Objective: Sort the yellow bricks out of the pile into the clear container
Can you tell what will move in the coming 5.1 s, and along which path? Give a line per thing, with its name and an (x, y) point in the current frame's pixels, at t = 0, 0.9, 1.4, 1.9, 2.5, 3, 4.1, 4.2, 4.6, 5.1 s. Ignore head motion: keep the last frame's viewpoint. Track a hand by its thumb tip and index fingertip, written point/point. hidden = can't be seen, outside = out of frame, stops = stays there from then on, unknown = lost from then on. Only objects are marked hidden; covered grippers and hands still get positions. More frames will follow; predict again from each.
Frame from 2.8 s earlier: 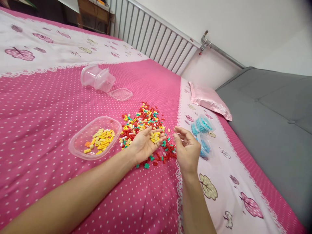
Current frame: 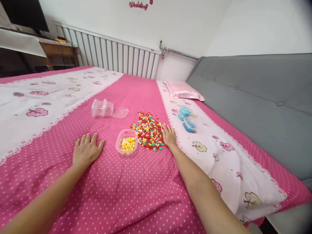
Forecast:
right hand: (163, 130)/(163, 125) (163, 138)/(159, 135) (162, 138)/(160, 134) (180, 136)/(180, 135) (171, 127)/(172, 128) (162, 134)/(163, 134) (165, 131)/(164, 133) (161, 134)/(161, 135) (158, 139)/(158, 138) (159, 136)/(158, 137)

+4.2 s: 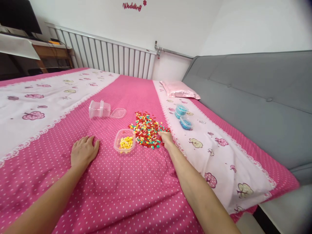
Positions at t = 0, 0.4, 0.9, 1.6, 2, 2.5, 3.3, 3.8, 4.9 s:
right hand: (158, 133)/(158, 133) (155, 137)/(155, 137) (157, 135)/(155, 136) (161, 129)/(158, 131) (158, 131)/(156, 130) (156, 134)/(155, 132) (156, 131)/(155, 130) (162, 129)/(160, 127) (159, 143)/(156, 140)

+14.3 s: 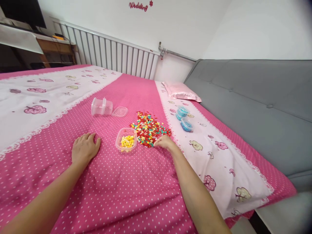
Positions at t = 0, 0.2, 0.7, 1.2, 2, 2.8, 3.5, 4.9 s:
handful of yellow bricks: hidden (161, 141) (162, 134) hidden hidden (163, 137) (161, 137) (158, 138)
right hand: (153, 146)/(155, 144) (153, 136)/(154, 136) (164, 128)/(164, 127) (152, 137)/(154, 137) (150, 144)/(150, 142) (157, 128)/(159, 130) (159, 128)/(158, 129) (155, 130)/(154, 132)

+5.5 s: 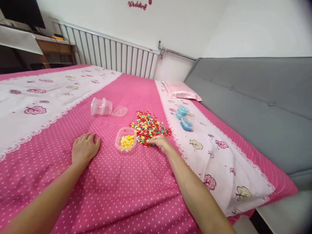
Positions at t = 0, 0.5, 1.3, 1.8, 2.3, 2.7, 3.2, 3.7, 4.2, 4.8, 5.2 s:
handful of yellow bricks: hidden hidden (157, 136) (145, 130) hidden hidden hidden hidden hidden hidden hidden
right hand: (146, 141)/(150, 141) (145, 141)/(149, 142) (152, 129)/(154, 130) (148, 122)/(146, 121) (140, 116)/(130, 121) (151, 135)/(151, 134) (153, 147)/(151, 144) (153, 142)/(152, 140) (161, 140)/(160, 139) (151, 140)/(152, 140) (154, 140)/(152, 139)

